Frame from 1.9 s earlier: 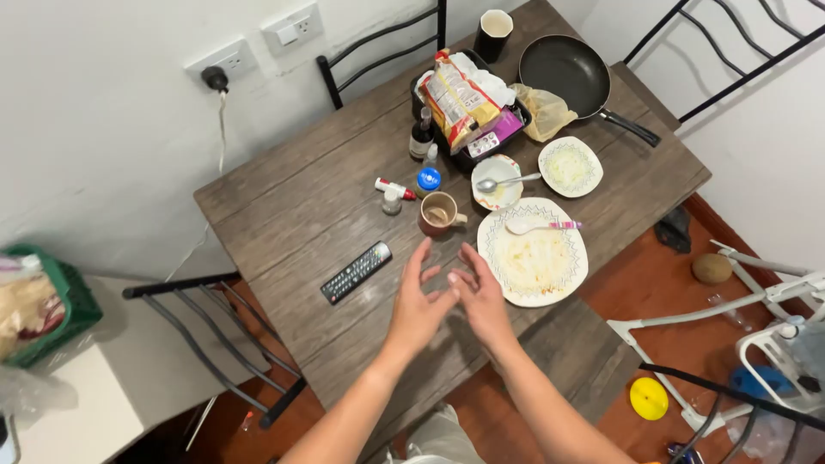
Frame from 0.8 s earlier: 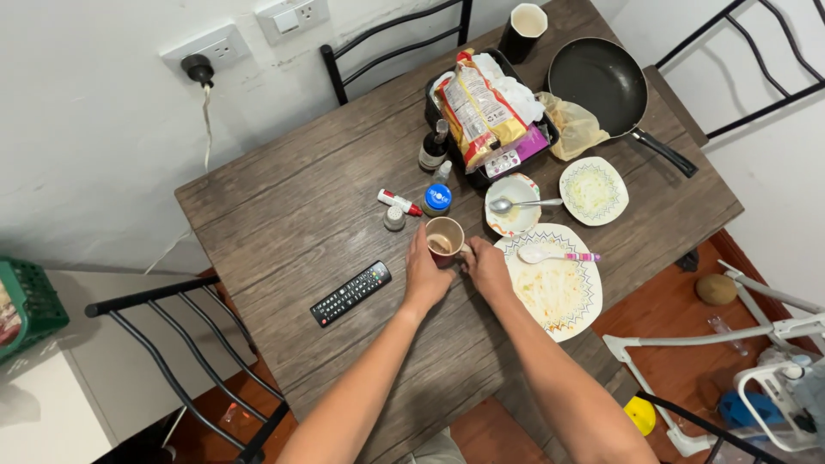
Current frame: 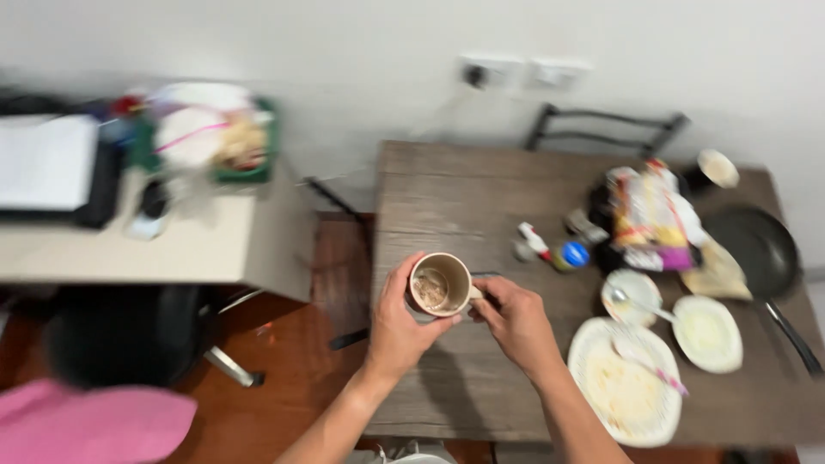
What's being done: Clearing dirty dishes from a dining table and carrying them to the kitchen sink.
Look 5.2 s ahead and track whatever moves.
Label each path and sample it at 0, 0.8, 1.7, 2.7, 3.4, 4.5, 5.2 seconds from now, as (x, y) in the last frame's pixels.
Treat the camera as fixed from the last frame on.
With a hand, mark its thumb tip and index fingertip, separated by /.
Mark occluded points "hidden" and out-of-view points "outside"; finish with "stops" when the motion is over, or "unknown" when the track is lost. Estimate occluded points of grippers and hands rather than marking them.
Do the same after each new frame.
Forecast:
reddish-brown mug with cream interior: (440, 285) outside outside hidden hidden hidden hidden
left hand: (458, 315)/(421, 253) outside outside unknown
right hand: (473, 301)/(467, 283) outside outside unknown

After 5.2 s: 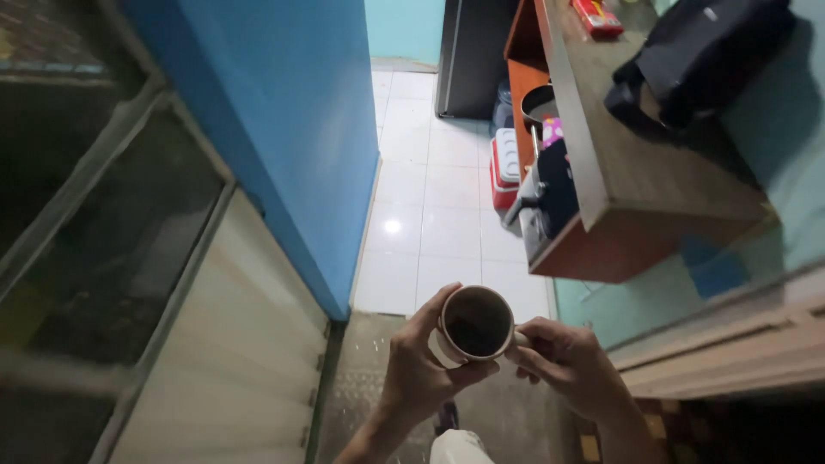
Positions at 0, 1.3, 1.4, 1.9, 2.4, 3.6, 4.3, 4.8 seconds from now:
reddish-brown mug with cream interior: (476, 324) outside outside outside outside outside outside outside
left hand: (493, 366)/(455, 284) outside outside outside outside outside outside outside
right hand: (510, 353)/(505, 348) (470, 8)/(467, 14) outside/(468, 5) outside outside outside outside outside

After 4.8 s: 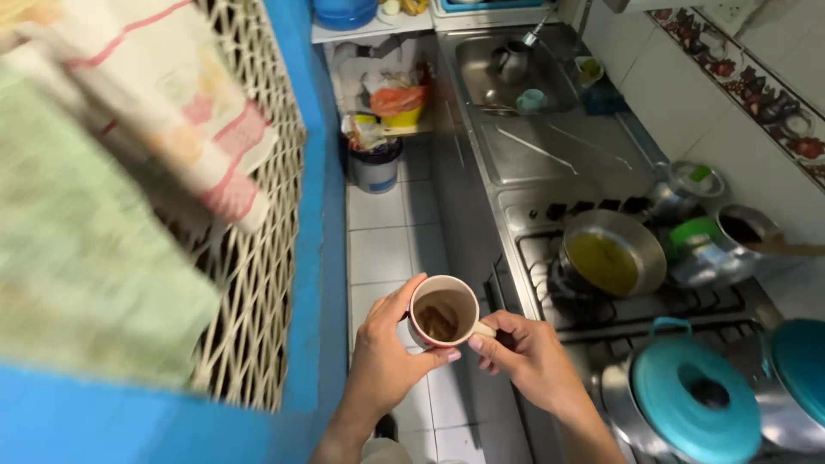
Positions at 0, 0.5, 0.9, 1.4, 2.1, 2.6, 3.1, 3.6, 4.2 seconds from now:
reddish-brown mug with cream interior: (443, 311) (440, 135) (457, 78) (480, 54) (497, 78) (492, 106) (487, 107) (492, 90) (493, 37)
left hand: (456, 356)/(424, 277) (441, 168)/(433, 118) (455, 105)/(456, 65) (476, 82)/(480, 52) (488, 103)/(501, 81) (482, 124)/(495, 112) (477, 125)/(489, 116) (485, 109)/(501, 93) (493, 77)/(516, 69)
right hand: (474, 340)/(469, 338) (462, 180)/(463, 189) (479, 121)/(476, 138) (492, 89)/(490, 104) (504, 103)/(500, 115) (497, 129)/(496, 140) (491, 128)/(492, 143) (492, 117)/(498, 125) (500, 83)/(526, 84)

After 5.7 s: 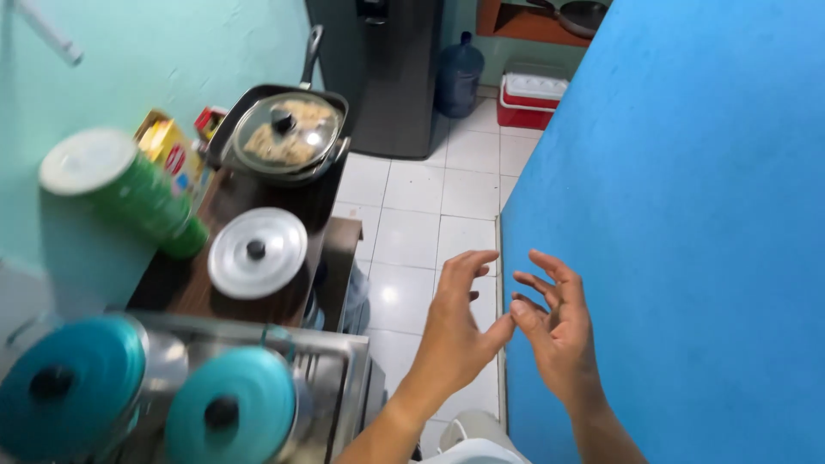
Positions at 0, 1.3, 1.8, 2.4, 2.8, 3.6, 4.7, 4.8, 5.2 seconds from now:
left hand: (513, 314)/(495, 252) outside outside outside outside outside outside outside outside
right hand: (518, 304)/(538, 259) outside outside outside outside outside outside outside outside

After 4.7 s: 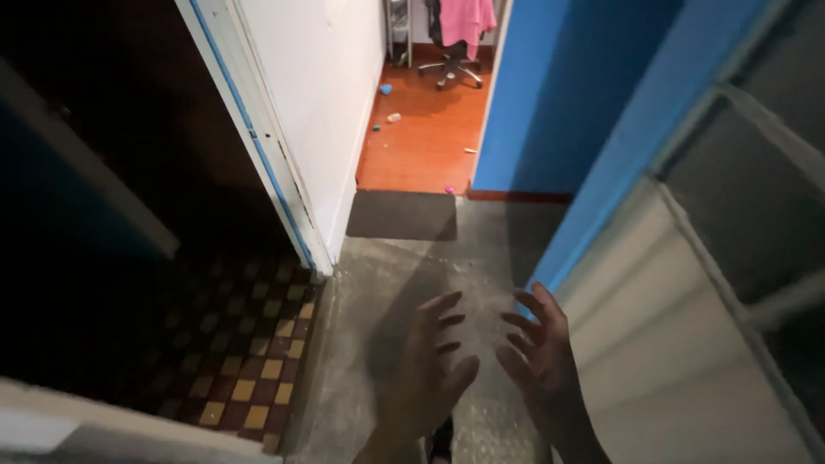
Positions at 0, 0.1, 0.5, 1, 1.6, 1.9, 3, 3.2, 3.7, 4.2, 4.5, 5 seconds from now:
left hand: (475, 364)/(453, 299) (461, 302)/(442, 244) (422, 177)/(409, 138) (392, 87)/(386, 60) (407, 23)/(399, 5) outside outside outside outside outside outside outside
right hand: (502, 350)/(538, 290) (486, 295)/(518, 244) (447, 166)/(469, 136) (409, 87)/(428, 64) (426, 35)/(442, 23) (431, 4)/outside outside outside outside outside outside outside

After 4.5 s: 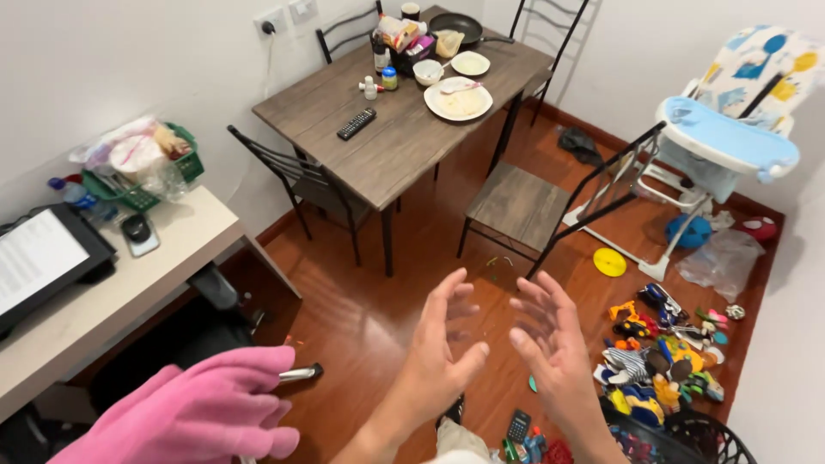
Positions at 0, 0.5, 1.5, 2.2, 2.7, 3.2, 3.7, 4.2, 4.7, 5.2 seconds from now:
metal spoon: (436, 71) (436, 71) (436, 71) (436, 71) (421, 68) (405, 65) (348, 93) (304, 197) (277, 344) outside
white plastic spoon with pink striped handle: (460, 88) (460, 88) (460, 88) (459, 92) (460, 95) (433, 74) (368, 78) (311, 155) (263, 303) outside
left hand: (484, 348)/(461, 274) (492, 172)/(477, 128) (456, 66)/(455, 60) (446, 74)/(447, 63) (442, 49)/(440, 47) (391, 61)/(392, 66) (348, 103)/(347, 105) (328, 211)/(328, 214) (320, 339)/(321, 340) outside
right hand: (514, 334)/(541, 274) (513, 166)/(528, 133) (464, 79)/(466, 73) (467, 96)/(458, 92) (460, 99)/(462, 98) (431, 72)/(427, 81) (369, 79)/(365, 89) (315, 156)/(315, 169) (270, 303)/(274, 315) outside

